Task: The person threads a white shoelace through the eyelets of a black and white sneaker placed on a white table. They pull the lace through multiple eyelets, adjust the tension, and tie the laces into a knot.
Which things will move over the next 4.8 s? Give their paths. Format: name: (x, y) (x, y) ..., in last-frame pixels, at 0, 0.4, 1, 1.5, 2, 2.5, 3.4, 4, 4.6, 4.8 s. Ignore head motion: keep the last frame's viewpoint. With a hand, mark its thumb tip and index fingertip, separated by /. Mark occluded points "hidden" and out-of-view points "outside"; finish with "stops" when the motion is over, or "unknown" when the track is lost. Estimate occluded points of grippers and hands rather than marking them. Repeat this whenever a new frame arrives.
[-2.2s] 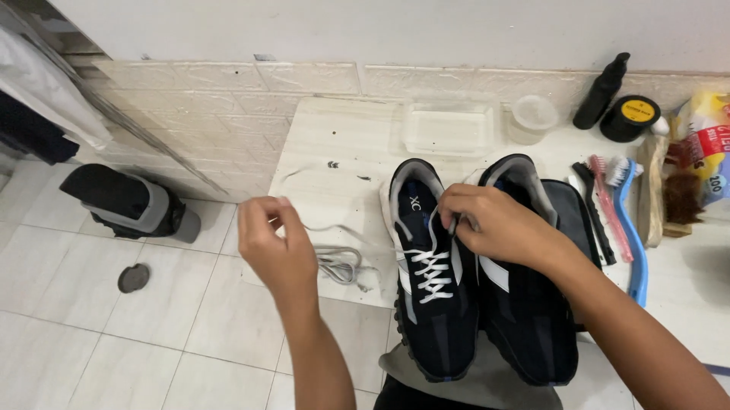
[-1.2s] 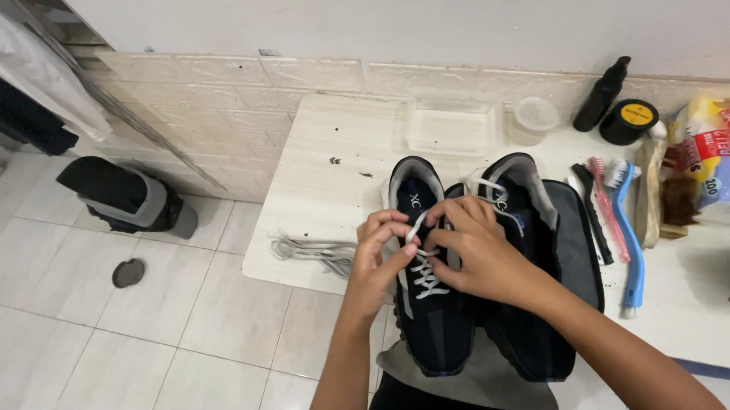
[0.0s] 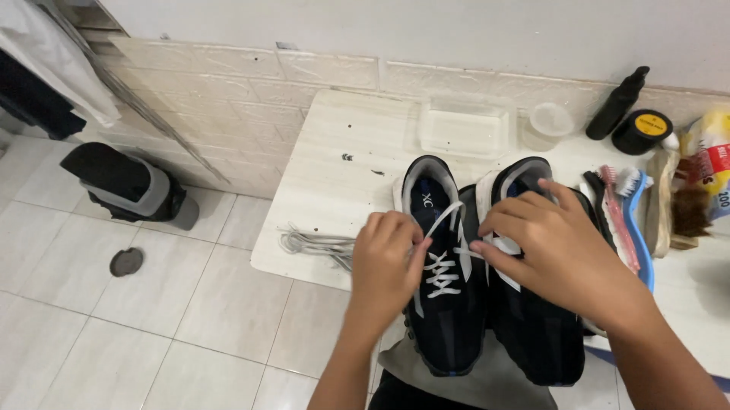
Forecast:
white shoelace: (441, 262) (436, 264) (439, 273) (437, 273) (440, 270) (442, 262) (443, 259) (447, 252) (456, 254) (449, 268)
left hand: (429, 241)/(421, 242) (354, 379)/(364, 344) (429, 228)/(421, 232) (418, 230)/(417, 232) (416, 230)/(417, 234) (412, 233)/(414, 235) (410, 233)/(410, 238) (409, 235)/(410, 239) (444, 250)/(443, 249) (437, 256)/(438, 252)
right hand: (477, 248)/(488, 241) (439, 244)/(438, 239) (427, 256)/(434, 252) (431, 256)/(428, 248) (441, 238)/(439, 226) (460, 202)/(468, 203) (486, 196)/(482, 175) (508, 150)/(518, 154) (473, 223)/(465, 198) (444, 222)/(440, 217)

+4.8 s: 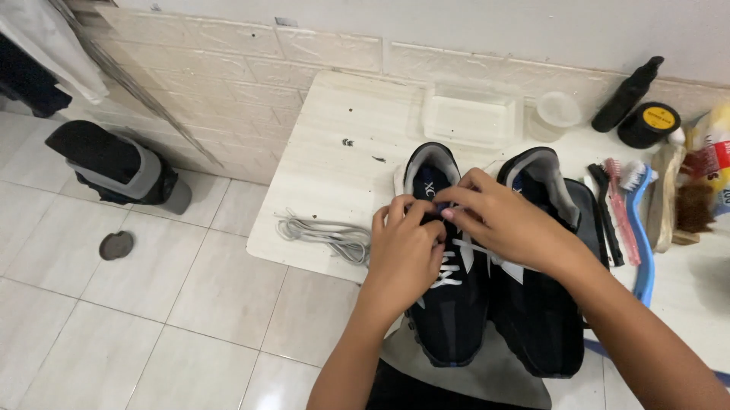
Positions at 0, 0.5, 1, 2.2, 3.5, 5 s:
white shoelace: (452, 260) (461, 251) (455, 253) (458, 248) (436, 242) (453, 268)
left hand: (440, 248)/(440, 243) (439, 235)/(446, 229) (436, 230)/(441, 237) (436, 230)/(442, 193) (276, 199)/(275, 199) (464, 343)/(460, 336)
right hand: (449, 213)/(444, 207) (451, 197)/(452, 216) (454, 190)/(465, 218) (456, 186)/(468, 219) (454, 199)/(468, 220) (440, 266)/(443, 257)

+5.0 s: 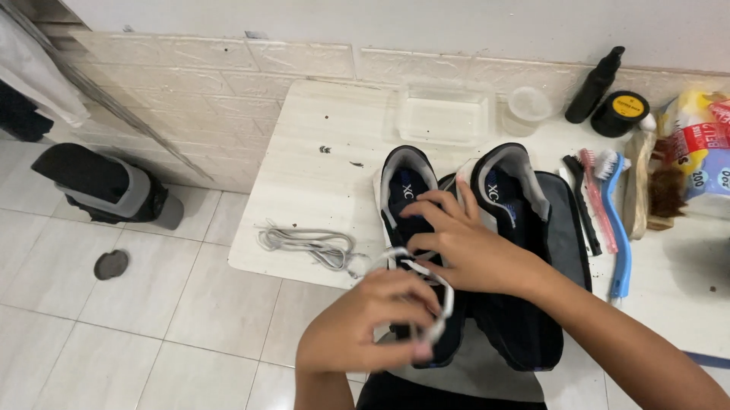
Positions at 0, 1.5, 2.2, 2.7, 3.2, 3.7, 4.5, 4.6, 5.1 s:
left hand: (431, 343)/(431, 336) (392, 253)/(406, 242) (391, 253)/(397, 250) (389, 254)/(393, 253) (392, 254)/(400, 244) (392, 254)/(398, 249) (388, 249)/(393, 254) stops
right hand: (416, 267)/(419, 257) (410, 267)/(412, 261) (411, 264)/(411, 256) (410, 252)/(416, 253) (412, 262)/(407, 261) (417, 251)/(414, 240) (411, 255)/(410, 249) (409, 257)/(413, 256) (417, 237)/(422, 243)

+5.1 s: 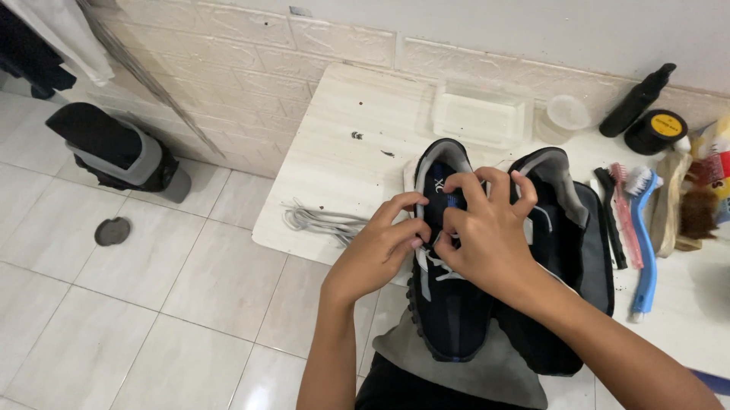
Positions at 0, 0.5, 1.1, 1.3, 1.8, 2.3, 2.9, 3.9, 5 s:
white shoelace: (438, 265) (449, 260) (456, 251) (462, 254) (444, 262) (475, 250) stops
left hand: (424, 239)/(426, 247) (427, 239)/(429, 245) (417, 236)/(424, 247) (416, 234)/(425, 247) (417, 234)/(426, 244) (416, 235)/(424, 246) (456, 251)/(458, 249) stops
right hand: (451, 232)/(456, 238) (462, 236)/(454, 221) (505, 165)/(513, 170) (577, 137)/(589, 148) (442, 252)/(439, 248) (566, 132)/(579, 134) (478, 215)/(463, 203) (457, 200)/(476, 224) (457, 204)/(478, 225)

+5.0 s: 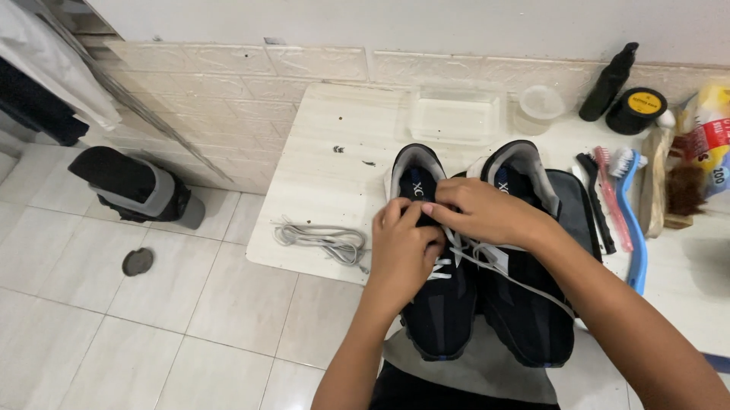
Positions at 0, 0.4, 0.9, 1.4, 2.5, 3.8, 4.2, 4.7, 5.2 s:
white shoelace: (459, 251) (438, 249) (458, 254) (440, 246) (441, 247) (430, 266) (432, 259) (428, 253) (425, 267)
left hand: (436, 247)/(439, 247) (376, 193)/(377, 196) (439, 252)/(439, 245) (371, 196)/(366, 202) (411, 214)/(406, 221) (411, 256)/(416, 257) (415, 252)/(419, 250) (328, 296)/(328, 281) (211, 400)/(264, 390)
right hand: (427, 207)/(452, 225) (428, 203)/(451, 224) (425, 207)/(450, 226) (428, 202)/(452, 224) (423, 203)/(452, 225) (441, 263)/(443, 264) (459, 277)/(452, 274) (606, 212)/(572, 227) unknown

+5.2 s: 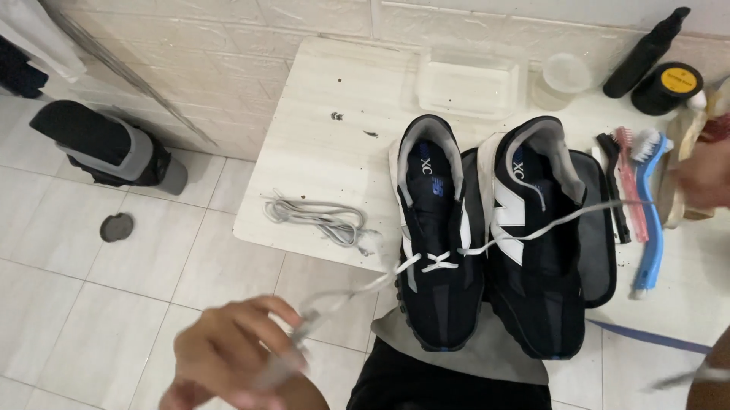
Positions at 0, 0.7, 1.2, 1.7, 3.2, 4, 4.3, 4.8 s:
white shoelace: (439, 260) (440, 259) (430, 263) (411, 261) (427, 258) (429, 256) (448, 245) (429, 257)
left hand: outside/(254, 399) (430, 254)/(428, 265) (423, 222)/(414, 215) (405, 228)/(407, 218) (404, 230)/(407, 220) stops

